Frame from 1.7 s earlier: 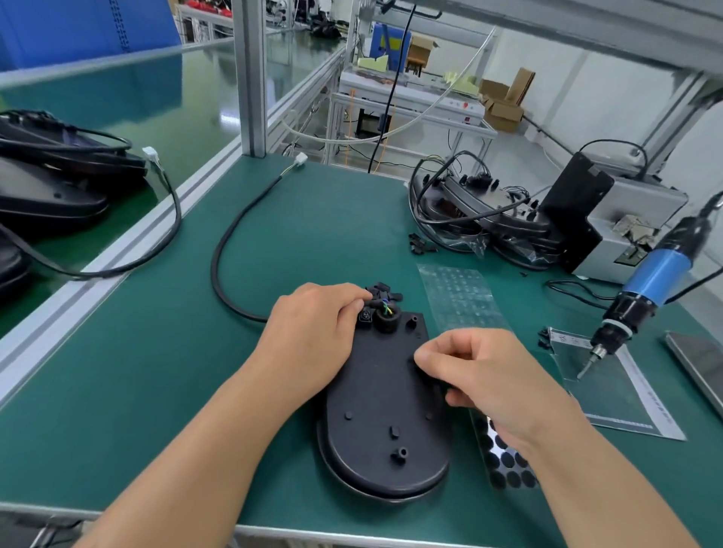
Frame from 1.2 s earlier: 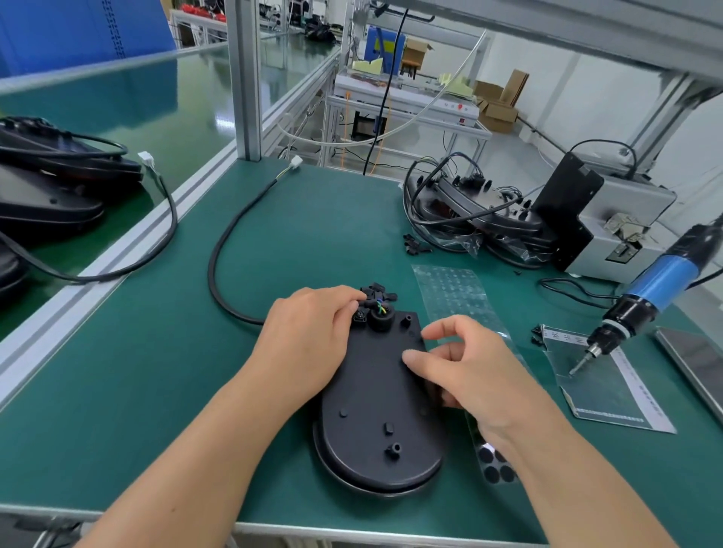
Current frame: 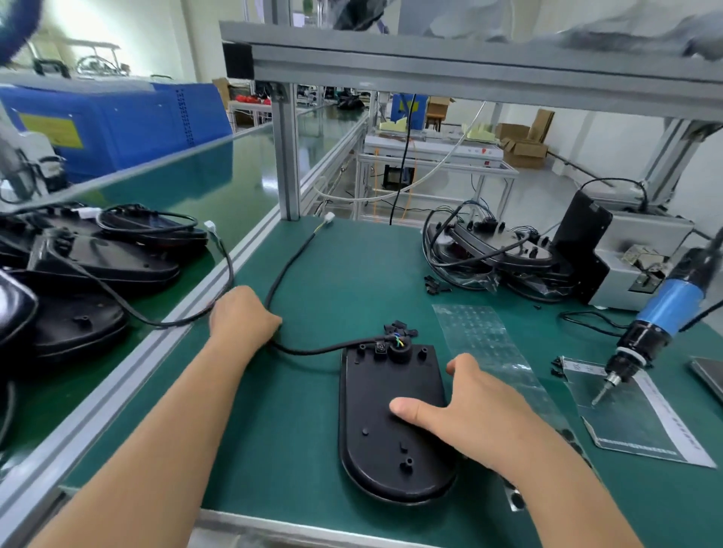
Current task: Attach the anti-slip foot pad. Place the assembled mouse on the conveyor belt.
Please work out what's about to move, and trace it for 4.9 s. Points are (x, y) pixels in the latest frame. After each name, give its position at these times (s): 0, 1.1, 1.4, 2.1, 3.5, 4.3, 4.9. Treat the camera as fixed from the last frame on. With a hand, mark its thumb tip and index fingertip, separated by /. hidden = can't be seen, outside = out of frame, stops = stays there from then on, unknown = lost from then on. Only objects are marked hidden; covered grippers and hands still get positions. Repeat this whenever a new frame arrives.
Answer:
black oval mouse housing with cable: (395, 420) (369, 329) (357, 322) (260, 307) outside hidden hidden
black oval mouse housing with cable: (467, 246) (467, 246) (467, 246) (467, 246) (467, 246) (477, 240) (476, 234)
left hand: (270, 314)/(254, 318) (368, 313)/(263, 271) (347, 317)/(337, 305) (235, 258)/(254, 277) (37, 144)/(41, 147) (514, 231)/(463, 243) (472, 205)/(455, 230)
right hand: (385, 395)/(444, 377) (387, 286)/(385, 301) (374, 273)/(365, 279) (296, 322)/(284, 301) (335, 288)/(318, 288) (568, 280)/(556, 269) (553, 242)/(504, 248)

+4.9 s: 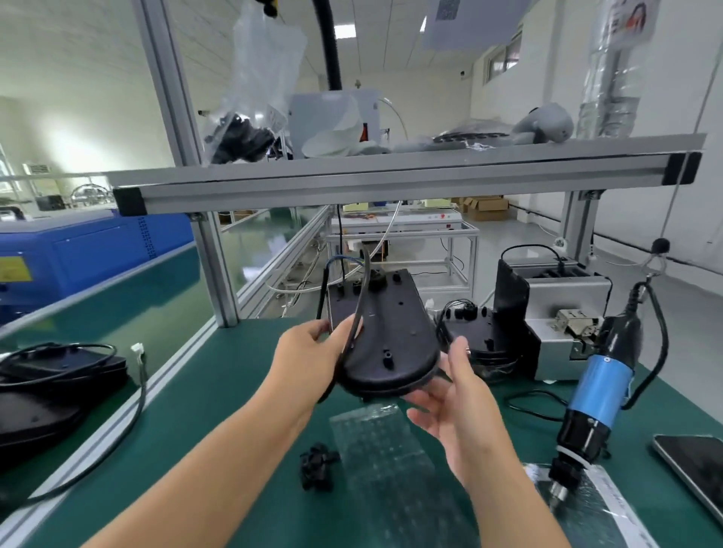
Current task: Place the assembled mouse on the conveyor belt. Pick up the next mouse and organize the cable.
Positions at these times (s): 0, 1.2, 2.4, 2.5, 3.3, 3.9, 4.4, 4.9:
black oval mouse housing with cable: (382, 333) outside outside outside outside outside outside outside
left hand: (356, 311)/(353, 335) (254, 390)/(235, 438) (95, 254)/(141, 276) (112, 268)/(151, 303) (242, 412)/(251, 412) (176, 475)/(170, 498) (205, 440)/(209, 479) (173, 414)/(169, 455)
right hand: (449, 336)/(406, 348) (321, 479)/(365, 480) unknown

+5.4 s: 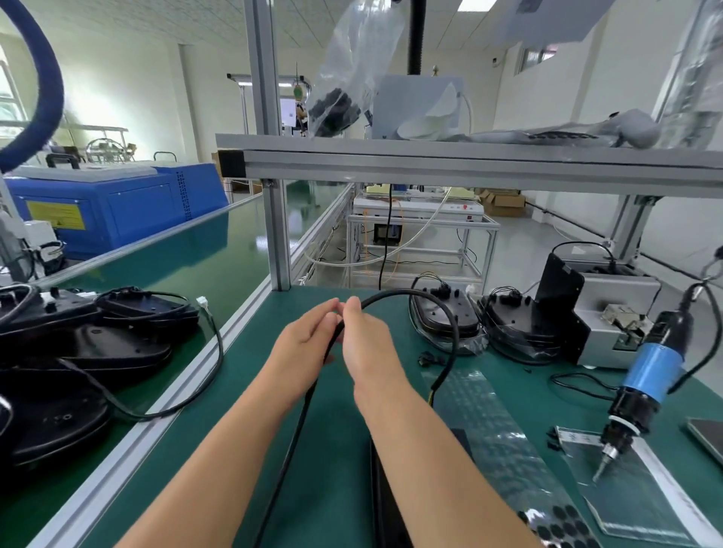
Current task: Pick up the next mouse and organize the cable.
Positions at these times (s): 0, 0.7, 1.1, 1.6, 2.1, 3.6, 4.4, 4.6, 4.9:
black oval mouse housing with cable: (407, 497) (433, 503) (434, 506) (432, 507) (421, 505) (437, 487) (451, 484) (455, 473) (423, 489)
left hand: (335, 312)/(354, 295) (352, 261)/(361, 257) (330, 256)/(334, 246) (289, 286)/(299, 270) (330, 331)/(341, 330) (247, 284)/(257, 281) (245, 293)/(256, 291) (241, 305)/(248, 314) (286, 328)/(280, 340)
right hand: (351, 299)/(320, 313) (392, 276)/(369, 299) (417, 386)/(389, 379) (403, 422)/(396, 423) (333, 317)/(322, 356) (250, 353)/(255, 378) (304, 435)/(315, 425) (318, 463)/(308, 463) (421, 416)/(393, 410)

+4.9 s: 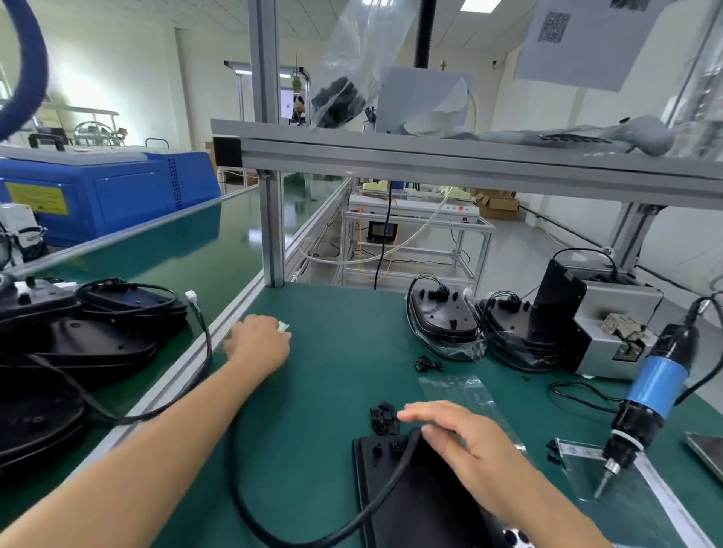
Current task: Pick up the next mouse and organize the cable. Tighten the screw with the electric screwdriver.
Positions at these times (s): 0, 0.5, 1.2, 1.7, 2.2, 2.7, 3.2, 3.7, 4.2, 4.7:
black oval mouse housing with cable: (420, 503) (428, 526) (452, 539) (450, 544) outside outside outside outside outside outside
blue and black electric screwdriver: (657, 385) (657, 385) (657, 385) (657, 385) (657, 385) (657, 385) (657, 385) (657, 385) (657, 385) (637, 377)
small black cable clip: hidden hidden (401, 417) (412, 429) (426, 444) (429, 443) (435, 465) (431, 468) (436, 469) hidden
left hand: (279, 328)/(273, 339) (382, 495)/(385, 492) (406, 425)/(414, 408) (422, 411)/(420, 413) (413, 442)/(428, 435) (421, 435)/(430, 436) (430, 463)/(452, 456) (427, 452)/(430, 459) (445, 413)/(449, 429) (547, 452)/(555, 446)
right hand: (422, 427)/(393, 421) (417, 450)/(405, 448) (445, 467)/(432, 462) (446, 466)/(435, 457) (440, 460)/(439, 459) (440, 461)/(444, 468) (436, 462)/(441, 462) (438, 461)/(436, 457) (672, 369)/(667, 363) (664, 387)/(644, 389)

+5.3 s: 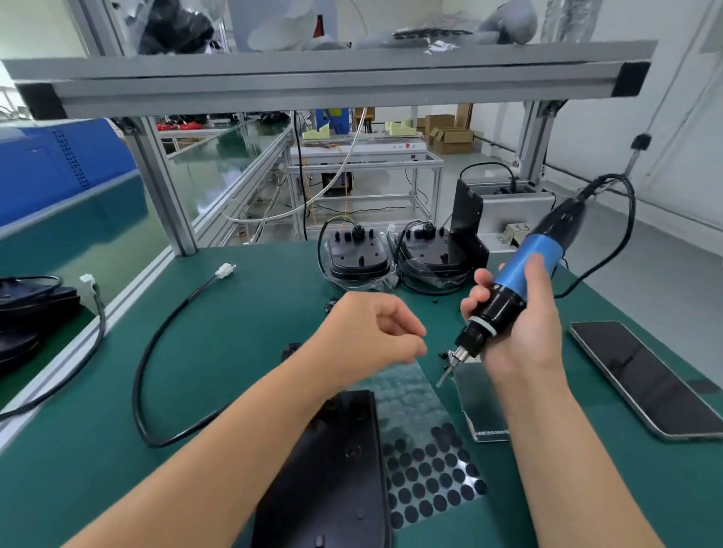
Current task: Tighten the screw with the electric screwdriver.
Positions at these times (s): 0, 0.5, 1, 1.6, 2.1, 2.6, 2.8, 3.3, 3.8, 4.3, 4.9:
black oval mouse housing with cable: (328, 486) (328, 486) (328, 486) (328, 486) (332, 488) (342, 480) (340, 479) (336, 478) (333, 477) (329, 476) (305, 489)
blue and black electric screwdriver: (528, 268) (451, 215) (440, 202) (456, 218) (401, 235) (307, 257) (302, 256) (295, 260) (257, 271) (239, 273) (249, 268)
small black screw: (424, 342) (338, 380) (313, 386) (327, 374) (297, 398) (254, 402) (255, 397) (254, 398) (242, 400) (232, 403) (240, 410)
left hand: (422, 347)/(424, 341) (343, 381)/(344, 376) (307, 404)/(319, 387) (304, 371)/(281, 321) (304, 386)/(301, 392) (303, 380)/(298, 394) stops
right hand: (527, 251)/(500, 263) (500, 192)/(421, 215) (490, 180)/(408, 196) (489, 200)/(425, 207) (429, 212)/(390, 222) (324, 235)/(318, 232) (314, 235)/(312, 240) (306, 242)/(310, 249) (258, 257)/(275, 264) (248, 256)/(251, 247) (245, 256)/(253, 269)

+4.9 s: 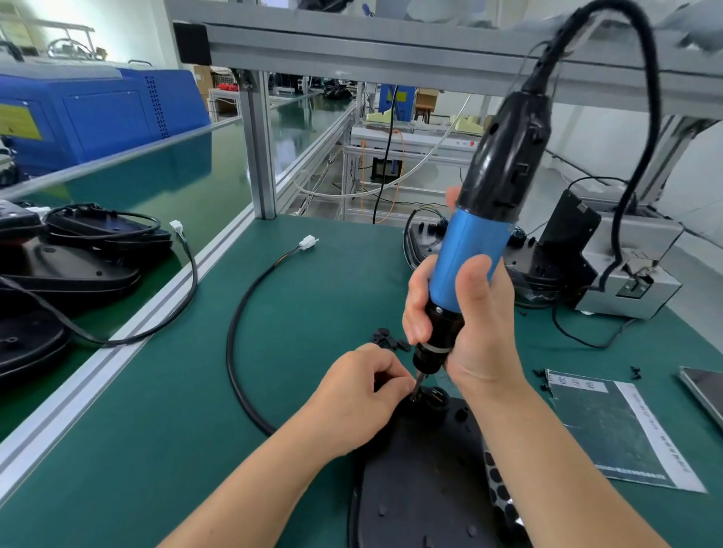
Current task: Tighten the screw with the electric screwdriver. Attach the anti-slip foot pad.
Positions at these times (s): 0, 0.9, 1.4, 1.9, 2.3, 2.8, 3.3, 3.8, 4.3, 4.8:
black oval mouse housing with cable: (426, 484) (349, 435) (355, 439) stops
blue and black electric screwdriver: (471, 254) (656, 304) (668, 312) stops
clear sheet of black foot pads: (495, 475) (495, 475) (529, 428) (518, 424) (508, 421) (501, 417) (499, 415) (465, 355) stops
small black cable clip: (411, 400) (365, 372) (341, 358) stops
round black foot pad: hidden hidden hidden hidden (518, 451) (517, 450) (527, 453) (423, 394) (389, 397) (386, 397)
left hand: (410, 373)/(410, 386) (345, 331)/(351, 329) (539, 490)/(487, 431) (517, 444)/(501, 420) (519, 443)/(505, 427) (518, 443)/(503, 425) (519, 445)/(504, 425) (356, 325)/(370, 304) (305, 323)/(323, 310) (303, 327)/(321, 315)
right hand: (469, 242)/(420, 252) (637, 306)/(661, 303) (516, 433)/(501, 417) (504, 460)/(508, 442) (509, 463)/(537, 458) (517, 449)/(523, 451) (531, 448)/(540, 456) (422, 385)/(426, 400) (386, 392)/(386, 402) (385, 390)/(382, 401)

